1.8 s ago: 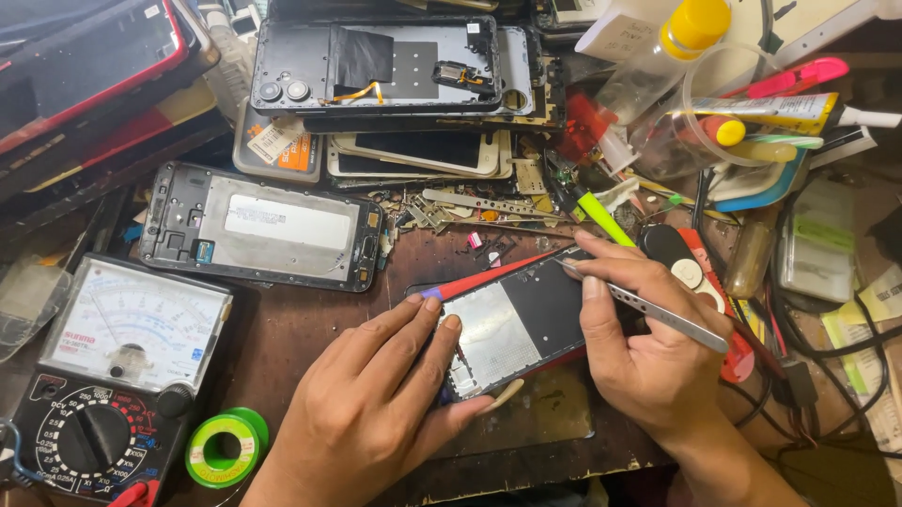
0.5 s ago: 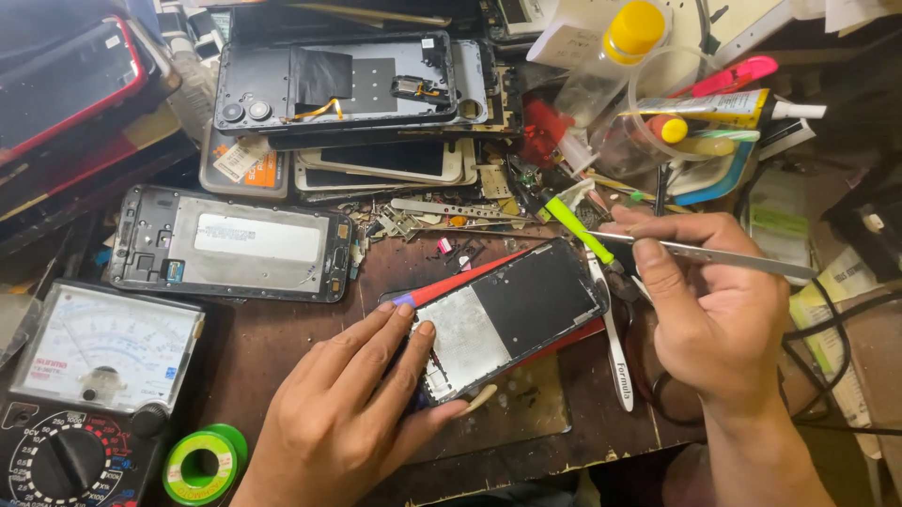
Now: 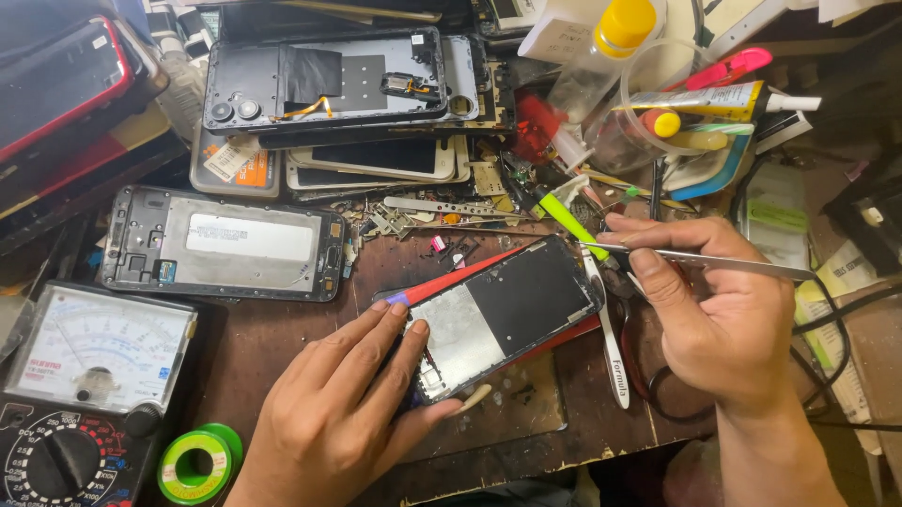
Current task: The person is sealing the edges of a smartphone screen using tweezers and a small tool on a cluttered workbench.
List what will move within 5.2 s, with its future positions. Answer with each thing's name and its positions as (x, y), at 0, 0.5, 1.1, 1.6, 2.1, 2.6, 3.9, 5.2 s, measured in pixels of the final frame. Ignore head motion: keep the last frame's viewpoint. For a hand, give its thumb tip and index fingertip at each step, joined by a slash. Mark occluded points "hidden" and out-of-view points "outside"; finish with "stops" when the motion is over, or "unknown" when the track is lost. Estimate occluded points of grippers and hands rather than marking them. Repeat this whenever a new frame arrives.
black phone frame with silver plate: (495, 315) (500, 315) (503, 307) (502, 293) (499, 295) (499, 298) (486, 366) (474, 359)
perforated metal tweezers: (700, 261) (725, 289) (764, 287) (772, 262) (753, 257) (739, 256) (611, 242) (569, 236)
left hand: (463, 402)/(421, 334) (461, 404)/(423, 331) (461, 405)/(425, 332) (463, 406)/(420, 328) (461, 404)/(418, 329) (460, 401)/(420, 327) (460, 404)/(437, 339) (472, 375)/(446, 311)
right hand: (637, 247)/(623, 241) (664, 282)/(637, 288) (724, 278)/(699, 271) (733, 248)/(707, 243) (714, 241)/(689, 240) (703, 241)/(679, 238) (526, 251)/(543, 242) (506, 232)/(489, 239)

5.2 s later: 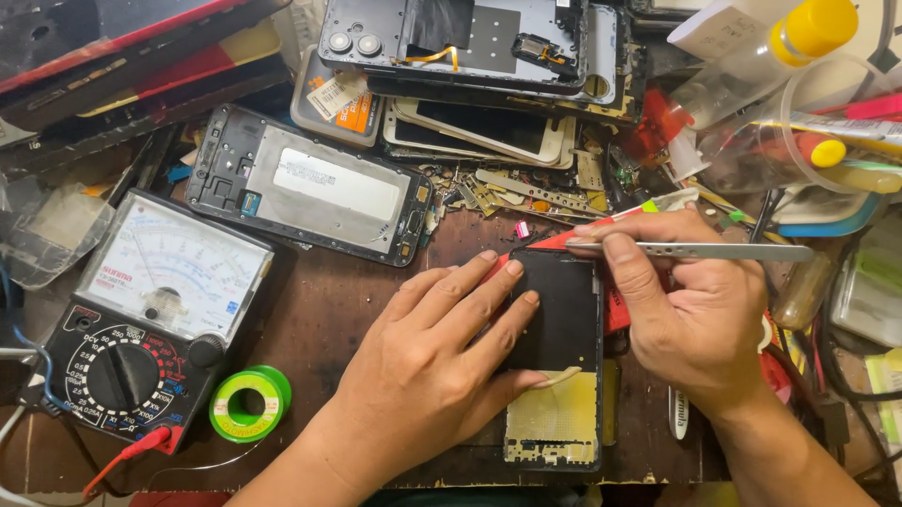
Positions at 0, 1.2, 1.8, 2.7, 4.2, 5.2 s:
perforated metal tweezers: (689, 251) (700, 265) (694, 270) (688, 280) (698, 273) (697, 281)
right hand: (617, 232)/(590, 234) (632, 243)/(609, 242) (629, 244)/(611, 245) (630, 254)/(623, 241) (635, 248)/(614, 245) (641, 254)/(627, 241)

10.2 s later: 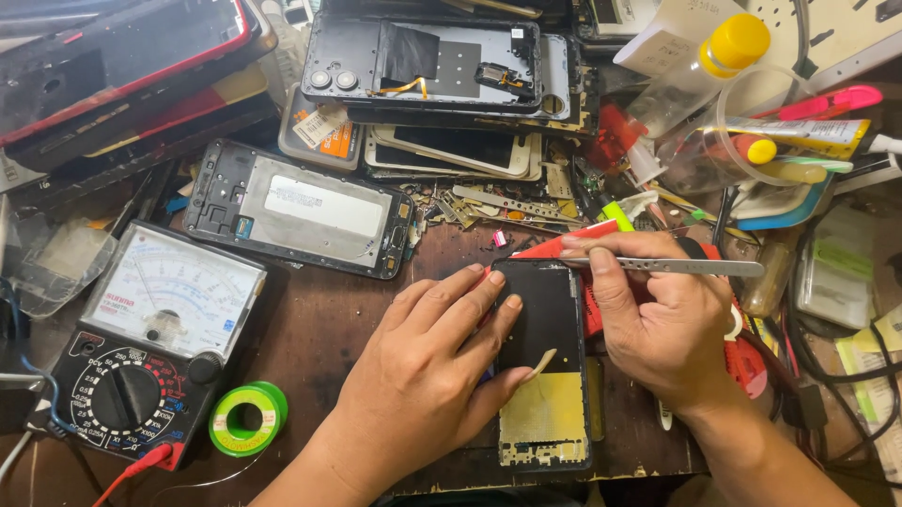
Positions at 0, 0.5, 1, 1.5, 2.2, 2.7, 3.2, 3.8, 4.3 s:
black phone frame with silver plate: (543, 363) (543, 363) (544, 364) (544, 363) (545, 362) (546, 360) (549, 362) (542, 363) (540, 342)
perforated metal tweezers: (662, 265) (662, 264) (659, 276) (662, 267) (659, 279) (699, 247) (729, 264) (684, 341) (660, 274)
left hand: (528, 368)/(516, 306) (530, 369)/(515, 304) (529, 368)/(517, 306) (531, 369)/(517, 304) (531, 368)/(516, 303) (532, 371)/(515, 303) (552, 411)/(539, 301) (523, 439)/(514, 282) (545, 408)/(481, 274)
right hand: (602, 248)/(583, 247) (601, 247)/(584, 246) (602, 253)/(590, 242) (603, 249)/(583, 245) (601, 254)/(593, 243) (632, 234)/(624, 232) (651, 253)/(632, 248) (617, 317)/(589, 313) (601, 266)/(582, 270)

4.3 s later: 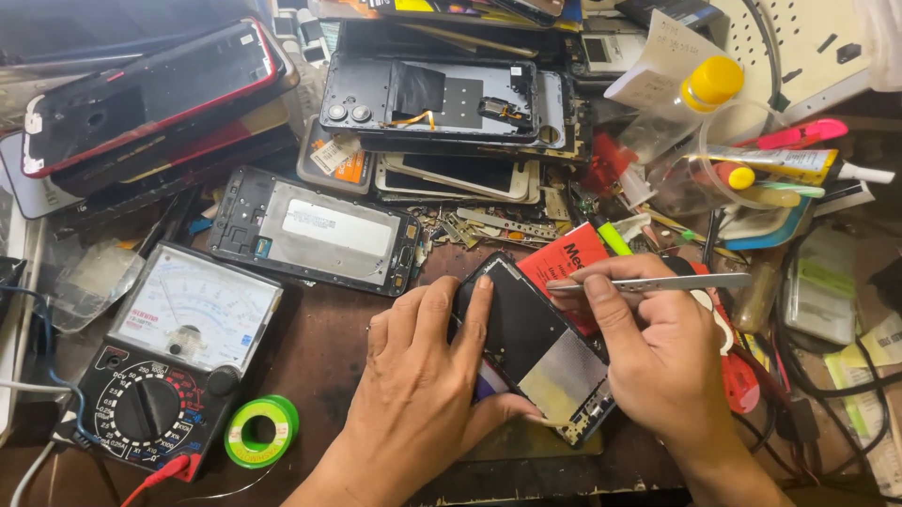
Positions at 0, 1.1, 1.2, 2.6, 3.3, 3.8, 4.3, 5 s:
perforated metal tweezers: (650, 284) (586, 243) (594, 244) (575, 259) (584, 263) (597, 276) (597, 341) (603, 340)
left hand: (545, 413)/(483, 285) (545, 404)/(484, 284) (545, 404)/(484, 284) (543, 406)/(513, 309) (545, 406)/(514, 309) (544, 409)/(516, 311) stops
right hand: (595, 278)/(578, 282) (536, 236)/(532, 242) (544, 236)/(537, 242) (528, 248)/(523, 245) (537, 251)/(526, 250) (545, 265)/(529, 258) (567, 314)/(527, 287) (563, 307)/(529, 289)

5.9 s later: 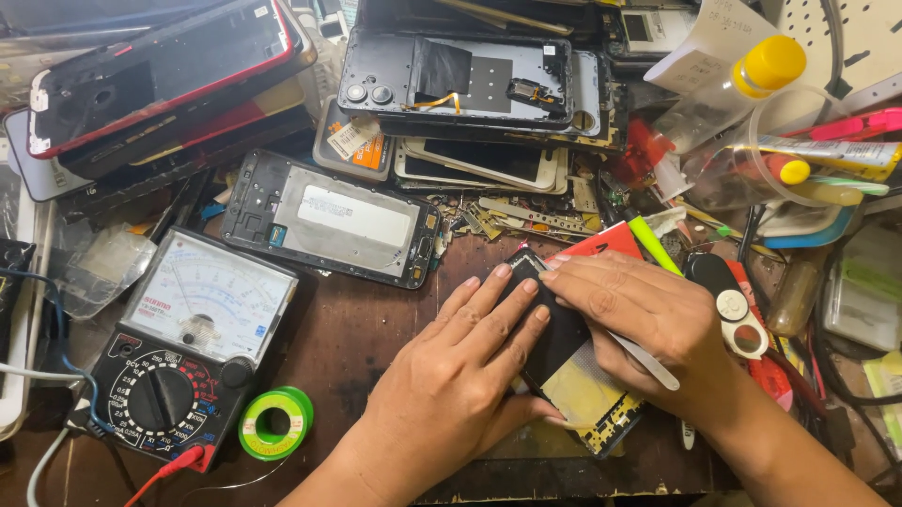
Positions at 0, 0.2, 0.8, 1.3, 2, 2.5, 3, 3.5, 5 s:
perforated metal tweezers: (624, 342) (622, 338) (625, 327) (642, 292) (624, 234) (621, 239) (624, 233) (644, 232) (623, 254)
right hand: (591, 308)/(551, 284) (590, 297)/(543, 279) (580, 290)/(550, 275) (576, 280)/(556, 267) (558, 235)/(548, 243) (561, 234)/(551, 256) (566, 235)/(553, 256) (579, 239)/(584, 266) (556, 257)/(555, 263)

